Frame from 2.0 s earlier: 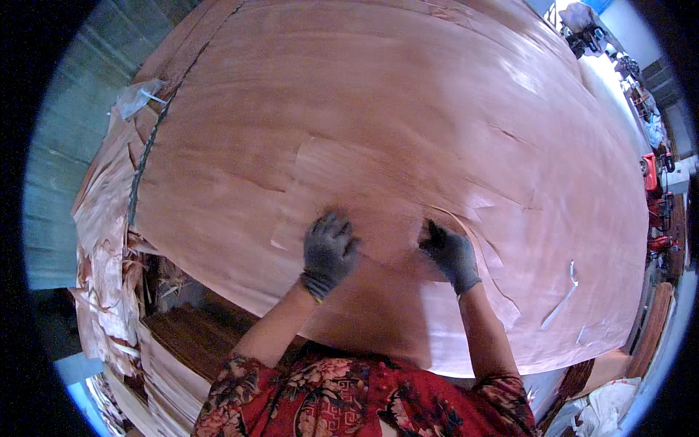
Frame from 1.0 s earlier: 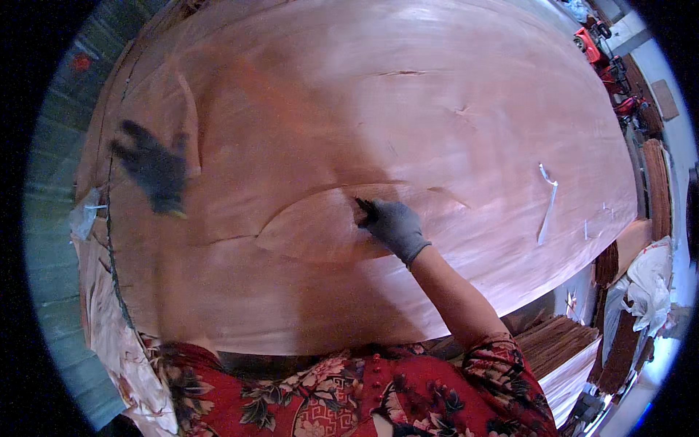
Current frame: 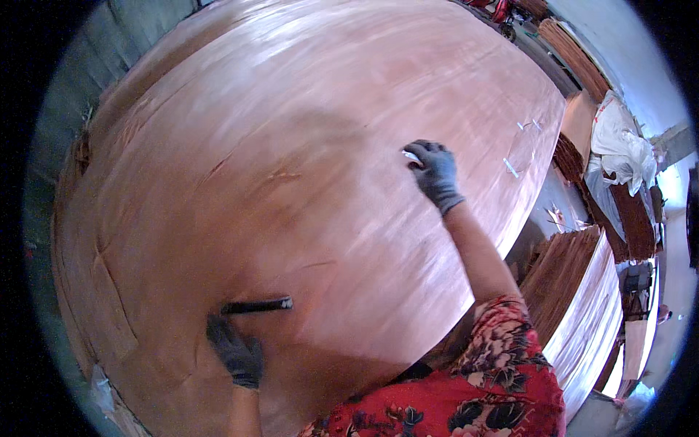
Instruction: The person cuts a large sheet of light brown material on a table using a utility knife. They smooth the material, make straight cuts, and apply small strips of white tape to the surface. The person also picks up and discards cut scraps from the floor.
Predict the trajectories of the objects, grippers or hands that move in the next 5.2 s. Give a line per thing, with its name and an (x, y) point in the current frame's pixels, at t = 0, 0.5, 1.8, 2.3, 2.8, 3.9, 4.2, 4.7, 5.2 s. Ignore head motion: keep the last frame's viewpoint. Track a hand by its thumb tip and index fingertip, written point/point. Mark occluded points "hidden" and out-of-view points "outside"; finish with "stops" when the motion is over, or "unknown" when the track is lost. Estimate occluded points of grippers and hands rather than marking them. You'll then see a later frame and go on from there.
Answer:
long white tape strip: (413, 158) (437, 188) hidden (289, 335) (245, 386) (333, 297) (335, 294) (350, 314) (422, 270)
left hand: (252, 335)/(222, 315) (247, 336)/(216, 318) (276, 332)/(252, 314) (278, 322)/(291, 310) (242, 364)/(266, 362) (315, 263)/(302, 243) (306, 248)/(263, 221) (354, 251)/(324, 214) (357, 245)/(326, 209)
right hand: (405, 167)/(402, 153) (425, 154)/(426, 151) (477, 247)/(481, 236) (323, 328)/(316, 322) (305, 378)/(278, 314) (344, 301)/(341, 315) (344, 300)/(340, 314) (347, 301)/(348, 310) (425, 268)/(411, 273)

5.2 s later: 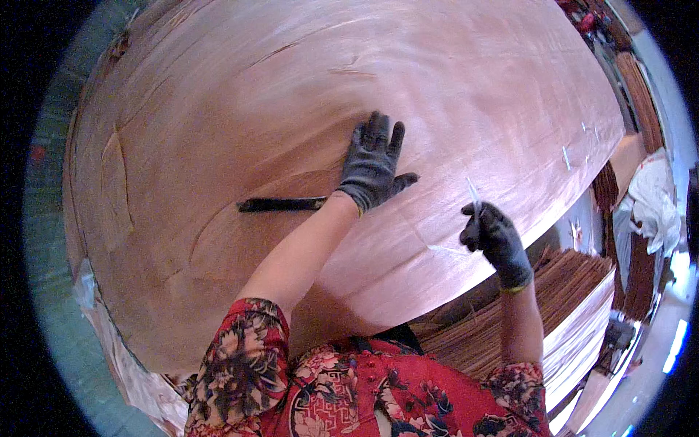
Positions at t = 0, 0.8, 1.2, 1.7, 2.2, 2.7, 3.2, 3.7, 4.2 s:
long white tape strip: (475, 213) (300, 277) (305, 280) (302, 282) (344, 264) (240, 227) (245, 223) (272, 204) (267, 257)
left hand: (410, 169)/(390, 121) (283, 294)/(246, 263) (293, 285)/(275, 252) (291, 251)/(263, 224) (317, 243)/(283, 201) (233, 242)/(194, 230) (238, 229)/(222, 200) (238, 232)/(242, 208) (213, 243)/(189, 215)
right hand: (480, 210)/(461, 213) (295, 275)/(290, 276) (299, 275)/(294, 281) (308, 286)/(309, 298) (350, 265)/(357, 274) (236, 226)/(239, 234) (243, 227)/(249, 238) (271, 205)/(280, 215) (265, 257)/(262, 260)

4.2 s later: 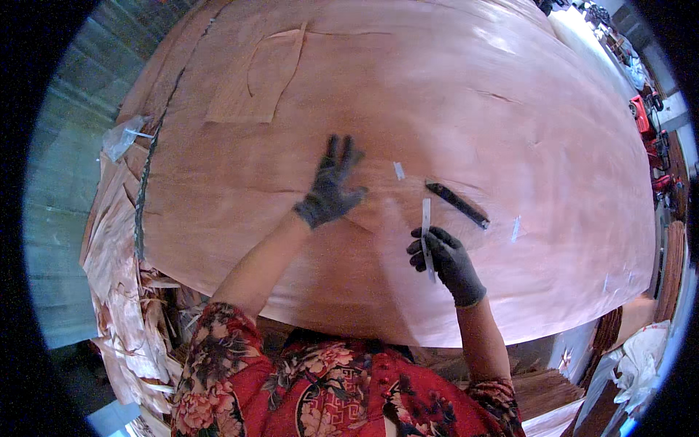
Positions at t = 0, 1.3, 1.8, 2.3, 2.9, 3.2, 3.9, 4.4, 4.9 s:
long white tape strip: (426, 235) (361, 234) (384, 250) (380, 236) hidden hidden (458, 205) (450, 199) (442, 193)
left hand: (360, 192)/(363, 154) (365, 191)/(345, 143) (377, 204)/(364, 158) (375, 215)/(363, 157) (396, 219)/(388, 177) (390, 222)/(385, 180) (384, 223)/(380, 181) unknown
right hand: (428, 233)/(415, 235) (344, 231)/(341, 247) (371, 237)/(370, 257) (374, 237)/(379, 258) (369, 253)/(373, 256) (397, 246)/(398, 247) (475, 194)/(488, 192) (459, 185)/(485, 153) (419, 238)/(441, 208)

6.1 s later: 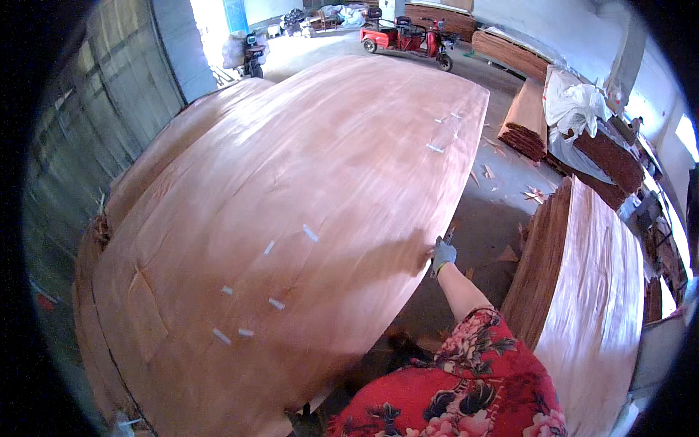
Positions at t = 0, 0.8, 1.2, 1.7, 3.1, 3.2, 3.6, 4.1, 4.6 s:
black utility knife: (448, 237) (455, 248) (442, 232) (311, 215) (246, 255) (247, 256) (242, 268) (232, 262) (271, 227)
long white tape strip: (269, 248) (263, 269) (288, 266) (280, 262) stops
large light brown veneer sheet: (306, 213) (285, 223) (268, 231) (241, 258) stops
veneer offcut with curved cutout: (146, 311) (127, 295) (131, 311) (136, 312) (166, 290) (172, 292) (170, 297) (171, 300) (170, 282)
tapered veneer strip: hidden hidden hidden hidden (205, 254) (215, 255) (214, 261) (205, 264) (240, 254)
left hand: (310, 400)/(304, 393) (305, 406)/(303, 405) (303, 398)/(303, 397) (255, 374)/(254, 376) (224, 287)/(201, 280) (228, 290)/(206, 282) (226, 292)/(210, 280) stops
right hand: (437, 235)/(433, 245) (442, 253)/(442, 249) (434, 242)/(438, 246) (313, 225)/(315, 230) (242, 264)/(245, 265) (244, 266)/(246, 268) (247, 290)/(250, 289) (240, 269)/(239, 278) (274, 243)/(281, 246)

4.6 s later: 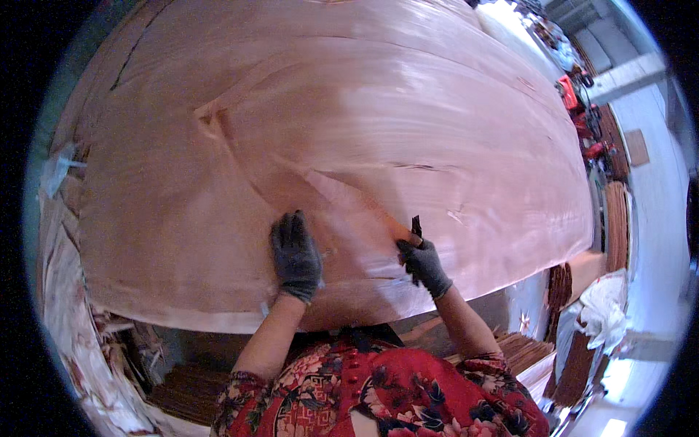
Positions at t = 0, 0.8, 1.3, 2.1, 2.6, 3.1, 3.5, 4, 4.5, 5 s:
black utility knife: (416, 232) (470, 153) (446, 153) (421, 157) (457, 156) (482, 154) (431, 139) (453, 146) (473, 168) (495, 168)
veneer offcut with curved cutout: (253, 186) (305, 193) stops
tapered veneer strip: (352, 202) (415, 168) (409, 166) (426, 164) stops
left hand: (311, 241)/(301, 215) (374, 166)/(361, 138) (373, 166)/(361, 138) (368, 167)/(354, 138) (385, 175)/(348, 134) (386, 174)/(350, 133) (391, 174)/(353, 133) (387, 174)/(360, 133) (380, 175)/(355, 134) (377, 172)/(352, 134)
right hand: (400, 242)/(400, 246) (437, 172)/(439, 171) (419, 173)/(411, 179) (407, 183)/(403, 178) (444, 183)/(434, 180) (472, 171)/(471, 168) (401, 162)/(400, 159) (430, 164)/(427, 162) (456, 191)/(455, 187) (462, 187)/(466, 178)

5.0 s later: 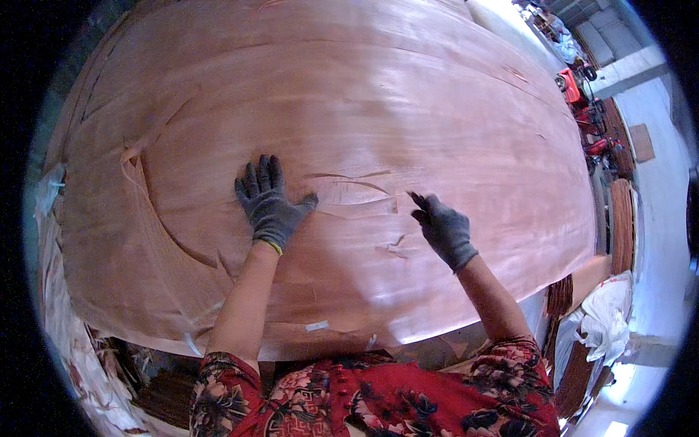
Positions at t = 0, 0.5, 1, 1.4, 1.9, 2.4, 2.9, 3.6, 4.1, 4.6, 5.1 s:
black utility knife: (419, 201) (352, 154) (358, 151) (359, 152) (351, 162) (345, 179) (358, 190) (358, 190) (358, 190) (358, 190) hidden
veneer offcut with curved cutout: (169, 257) (169, 257) (169, 257) (169, 257) (169, 257) (169, 257) (169, 257) (170, 257) (132, 369) (153, 428) (118, 418)
tapered veneer strip: (355, 197) (355, 197) (288, 200) (188, 175) (139, 205) (139, 205) (139, 205) (155, 181) (118, 316) (140, 390) (101, 390)
left hand: (307, 197)/(270, 157) (289, 213)/(263, 165) (254, 212)/(252, 177) (121, 222)/(100, 199) (331, 232)/(335, 193) (318, 225)/(318, 191) (202, 242)/(152, 229) (155, 197)/(131, 191) (122, 383)/(118, 377) (143, 420)/(142, 419) (117, 417)/(116, 416)
right hand: (412, 211)/(419, 198) (339, 175)/(353, 150) (348, 187)/(373, 141) (349, 186)/(377, 140) (339, 173)/(351, 155) (334, 205)/(363, 185) (372, 222)/(396, 205) (371, 217)/(393, 199) (361, 215)/(385, 199) (175, 275)/(171, 258) (108, 242)/(109, 226)

